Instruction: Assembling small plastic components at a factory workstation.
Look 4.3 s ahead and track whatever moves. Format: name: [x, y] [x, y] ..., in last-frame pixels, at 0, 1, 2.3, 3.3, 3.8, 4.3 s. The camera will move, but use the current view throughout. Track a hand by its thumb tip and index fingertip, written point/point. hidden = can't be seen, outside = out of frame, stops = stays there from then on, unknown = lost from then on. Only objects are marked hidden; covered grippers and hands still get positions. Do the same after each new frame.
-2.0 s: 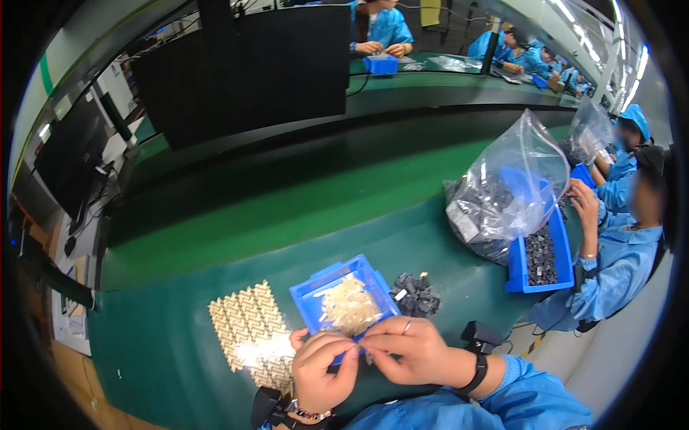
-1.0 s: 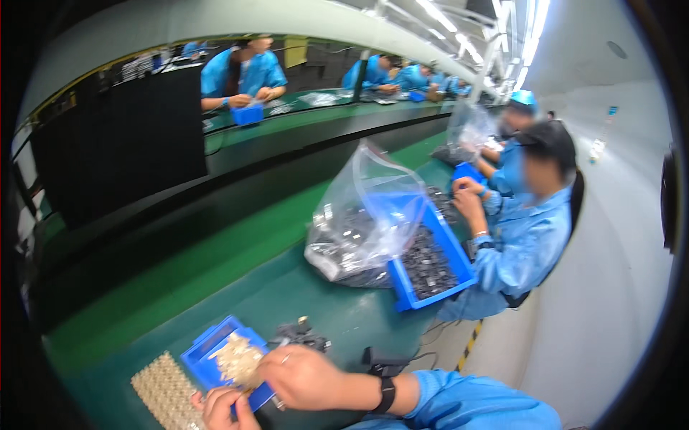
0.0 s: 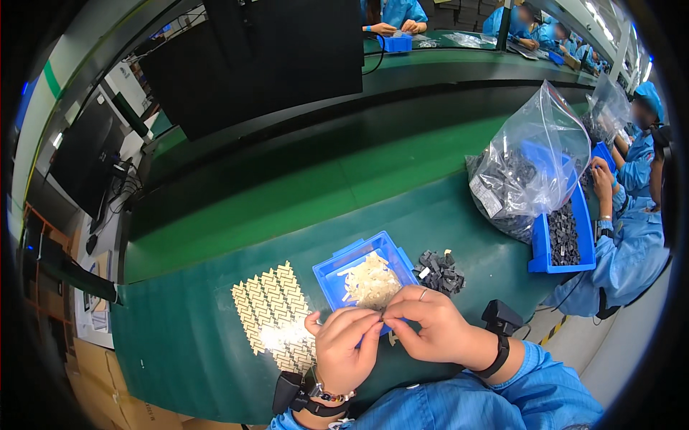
small black plastic piece: [382, 318] [381, 321] [382, 322] [454, 226] [397, 274] [389, 319]
right hand: [391, 323]/[386, 318] [395, 326]/[387, 323] [387, 330]/[387, 322] [443, 272]/[449, 233] [399, 332]/[393, 276] [397, 328]/[396, 328]

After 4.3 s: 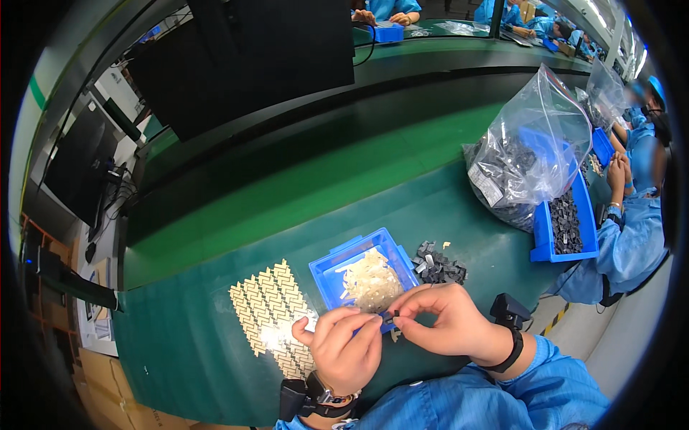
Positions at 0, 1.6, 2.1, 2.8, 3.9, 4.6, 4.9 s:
small black plastic piece: [390, 316] hidden [408, 315] hidden hidden hidden hidden
left hand: [373, 326]/[378, 323] [393, 323]/[396, 311] [398, 327]/[398, 321] [380, 337]/[368, 337] [365, 318]/[366, 315] unknown
right hand: [398, 326]/[397, 325] [414, 306]/[428, 297] [413, 323]/[416, 302] [394, 345]/[384, 330] [423, 345]/[415, 337] [416, 343]/[414, 338] [417, 343]/[414, 338]

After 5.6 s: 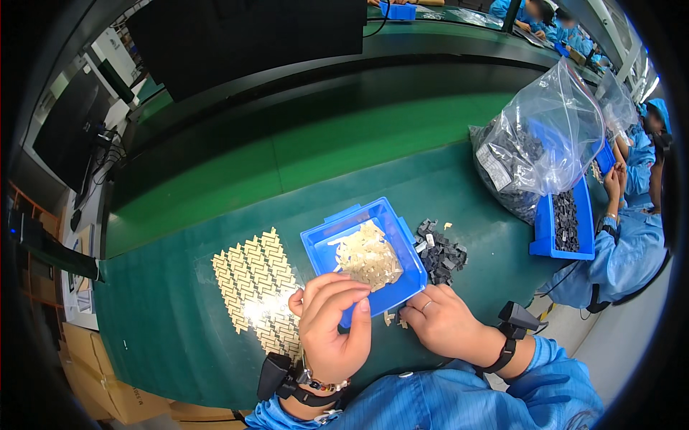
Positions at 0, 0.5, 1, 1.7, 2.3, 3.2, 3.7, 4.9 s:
small beige-backed black piece: hidden hidden hidden [404, 321] [405, 322] [403, 327] [405, 329] [381, 307]
right hand: [410, 324]/[408, 316] [399, 336]/[394, 323] [400, 329]/[396, 322] [420, 296]/[402, 278] [414, 329]/[402, 314] [420, 335]/[409, 322] [421, 333]/[409, 319] [392, 312]/[384, 306]

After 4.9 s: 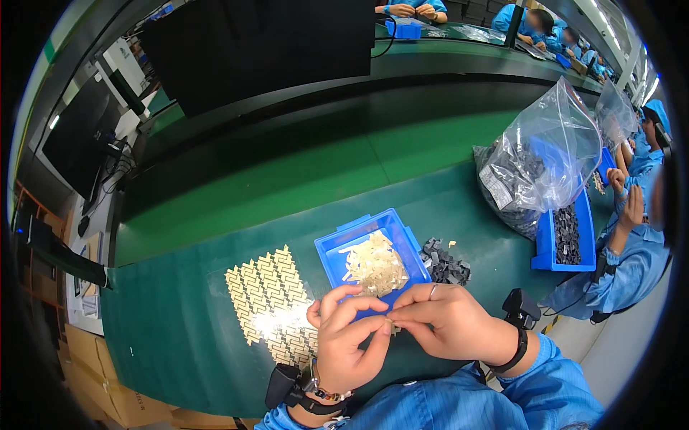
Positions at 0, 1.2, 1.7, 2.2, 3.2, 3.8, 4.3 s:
small beige-backed black piece: [389, 320] [386, 308] [386, 306] [385, 306] hidden [395, 330] [398, 316]
left hand: [386, 328]/[388, 322] [378, 313]/[379, 313] [375, 312]/[378, 312] [375, 314]/[373, 312] [367, 309]/[367, 309] [387, 325]/[387, 326] [388, 326]/[391, 315]
right hand: [399, 325]/[392, 319] [400, 310]/[390, 302] [399, 307]/[388, 295] [397, 311]/[394, 307] [410, 306]/[406, 302] [416, 329]/[403, 327] [398, 326]/[400, 316]

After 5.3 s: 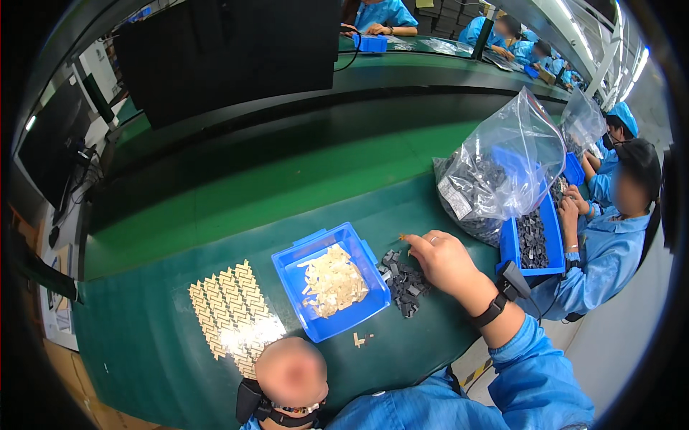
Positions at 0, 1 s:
left hand: [317, 352]/[310, 360] [299, 349]/[300, 357]
right hand: [418, 254]/[408, 239] [383, 334]/[360, 320]

